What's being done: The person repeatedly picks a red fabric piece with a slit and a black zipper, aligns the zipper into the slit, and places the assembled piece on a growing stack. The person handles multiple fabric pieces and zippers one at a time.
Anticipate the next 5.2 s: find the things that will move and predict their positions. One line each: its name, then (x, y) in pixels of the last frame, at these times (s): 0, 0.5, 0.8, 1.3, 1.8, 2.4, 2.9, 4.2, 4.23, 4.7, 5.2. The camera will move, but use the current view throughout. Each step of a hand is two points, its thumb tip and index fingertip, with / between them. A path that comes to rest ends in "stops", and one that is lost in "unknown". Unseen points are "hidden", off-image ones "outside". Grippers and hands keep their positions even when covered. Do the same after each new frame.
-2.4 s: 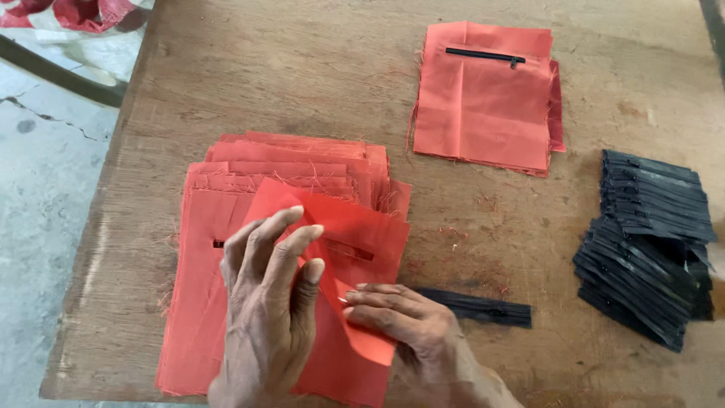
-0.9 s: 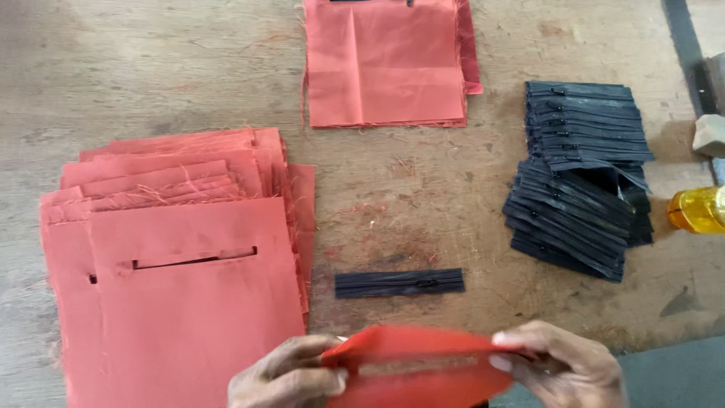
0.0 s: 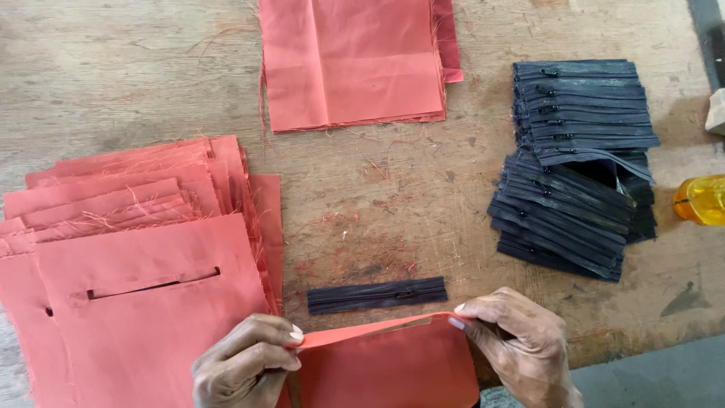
red fabric piece with slit: (385, 365) (387, 366) (386, 364) (386, 364) (386, 360) (386, 352) (386, 345) (383, 331) (382, 331) (373, 332) (374, 334)
left hand: (298, 347)/(291, 358) (295, 348)/(293, 352) (300, 348)/(296, 349) (298, 343)/(297, 343) (293, 342)/(291, 345) (295, 329)/(292, 335) (299, 318)/(291, 323) (315, 297)/(312, 284) stops
right hand: (455, 321)/(463, 309) (463, 317)/(466, 307) (461, 314)/(469, 302) (465, 312)/(471, 299) (458, 317)/(464, 309) (459, 303)/(467, 291) (458, 293)/(467, 280) (462, 286)/(475, 260) (463, 284)/(474, 261) (407, 297)/(403, 284) (408, 299)/(402, 281)

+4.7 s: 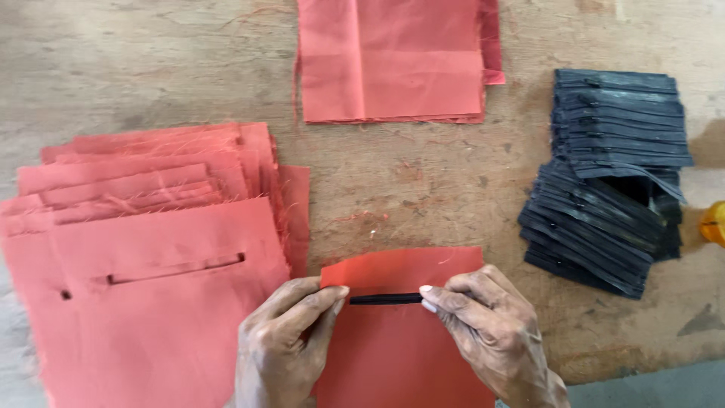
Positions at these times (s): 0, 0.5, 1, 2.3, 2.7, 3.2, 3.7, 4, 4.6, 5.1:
red fabric piece with slit: (397, 338) (398, 339) (404, 342) (402, 342) (412, 344) (401, 340) (409, 345) (405, 344) (405, 342) (408, 336)
black zipper: (387, 299) (387, 299) (399, 301) (399, 300) (402, 299) (404, 299) (409, 299) stops
left hand: (339, 298)/(336, 286) (338, 299)/(338, 287) (335, 317)/(350, 288) (333, 309)/(330, 298) (394, 323)/(413, 299) (363, 307)/(358, 297) (391, 282)/(396, 274) (398, 277)/(394, 271) (387, 270)/(393, 261) (384, 271)/(393, 258)
right hand: (430, 304)/(429, 291) (431, 305)/(427, 287) (454, 308)/(447, 287) (458, 309)/(455, 286) (469, 311)/(465, 289) (483, 307)/(483, 288) (484, 307)/(506, 262) (466, 316)/(505, 247) (474, 316)/(502, 254) (466, 294)/(500, 235)

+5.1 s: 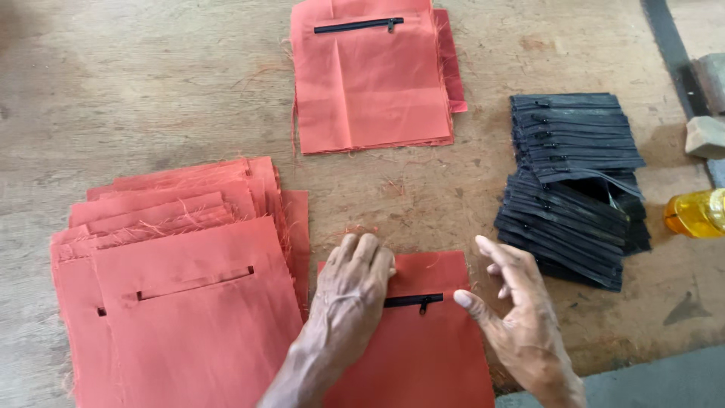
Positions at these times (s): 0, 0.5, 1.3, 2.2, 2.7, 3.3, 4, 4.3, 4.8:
red fabric piece with slit: (408, 340) (433, 346) (448, 323) (433, 287) (388, 102) (386, 114) stops
black zipper: (406, 300) (432, 311) (434, 285) (428, 249) (381, 51) (382, 67) stops
left hand: (381, 278)/(388, 265) (413, 306)/(406, 299) (381, 299)/(359, 275) (355, 259)/(352, 243) (314, 59)/(304, 51) (318, 19)/outside (377, 47)/(368, 7) (408, 147)/(411, 88) (453, 206)/(467, 148)
right hand: (456, 293)/(481, 237) (465, 317)/(477, 275) (492, 275)/(491, 267) (512, 246)/(504, 233) (450, 42)/(450, 29) outside (402, 12)/outside (464, 72)/(464, 37) (510, 177)/(509, 138)

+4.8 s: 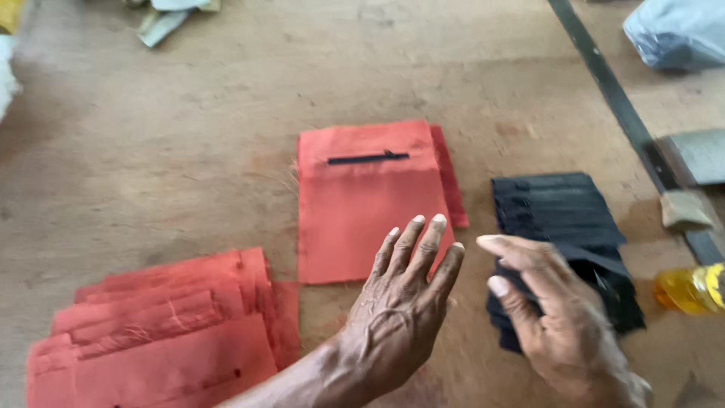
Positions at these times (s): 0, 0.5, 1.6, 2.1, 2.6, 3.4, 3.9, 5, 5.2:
black zipper: hidden hidden (507, 398) outside (463, 403) (406, 404) (407, 403) outside outside
small bunch of black zippers: hidden hidden outside (488, 392) (466, 366) outside (566, 352) stops
left hand: (444, 303)/(453, 245) (504, 352)/(527, 303) (507, 378)/(509, 363) outside (434, 384)/(428, 373) outside outside outside outside
right hand: (498, 276)/(492, 239) (548, 355)/(558, 337) outside/(542, 397) outside/(494, 404) (471, 397)/(480, 344) (466, 406)/(461, 359) outside (537, 398)/(521, 382) outside/(452, 407)

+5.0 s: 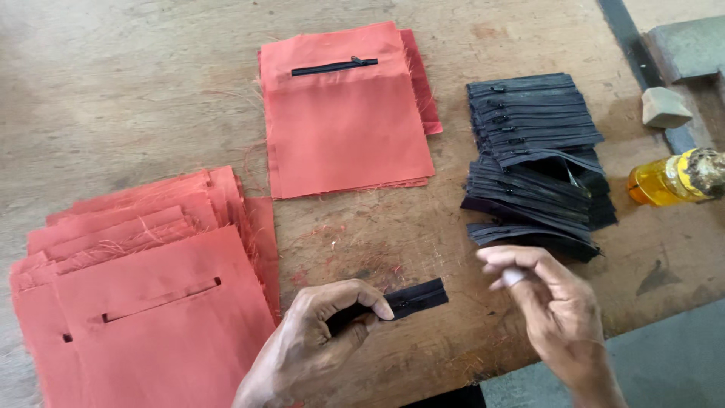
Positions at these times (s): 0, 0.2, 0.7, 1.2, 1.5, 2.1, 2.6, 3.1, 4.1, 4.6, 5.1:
black zipper: (391, 306) (403, 309) (395, 273) (386, 327) (382, 304) (393, 301) (389, 301) (395, 299) (383, 301) (358, 307) (358, 307)
red fabric piece with slit: (168, 331) (168, 331) (168, 331) (168, 331) (168, 331) (168, 331) (168, 331) (168, 331) (168, 331) (90, 357) (47, 376)
left hand: (366, 325)/(382, 310) (373, 326)/(388, 310) (399, 298)/(390, 285) (390, 348)/(392, 339) (389, 329)/(397, 301) (386, 318)/(388, 303) (382, 317)/(382, 302) (391, 318)/(389, 295) (363, 315)/(366, 294) (236, 298)/(225, 292) (163, 312)/(172, 306)
right hand: (503, 277)/(488, 264) (441, 313)/(424, 291) (435, 296)/(418, 275) (431, 331)/(423, 319) (424, 302)/(429, 286) (430, 299)/(435, 274) (432, 297)/(435, 272) (434, 297)/(436, 272) (443, 295)/(441, 272) (374, 306)/(370, 281) (245, 322)/(229, 292)

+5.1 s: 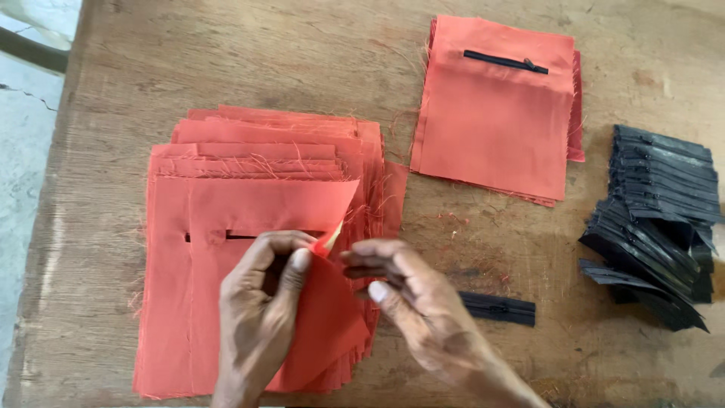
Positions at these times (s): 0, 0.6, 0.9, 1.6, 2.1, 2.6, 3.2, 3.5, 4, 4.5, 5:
red fabric piece with slit: (272, 283) (356, 286) (396, 326) (459, 400) (468, 392) outside (502, 386) (478, 370) stops
left hand: (299, 249)/(304, 245) (369, 292)/(359, 266) (334, 306)/(300, 237) (396, 373)/(392, 323) (396, 364)/(397, 363) (404, 363)/(404, 362) (406, 382)/(418, 372) (390, 347)/(396, 342) (387, 342)/(390, 338) (397, 339)/(394, 338) (388, 337)/(389, 338)
right hand: (371, 286)/(356, 250) (409, 264)/(401, 235) (470, 315)/(454, 293) (503, 380)/(506, 363) (512, 376)/(517, 356) (570, 397)/(569, 378) (549, 372)/(557, 359) (530, 355)/(545, 341) stops

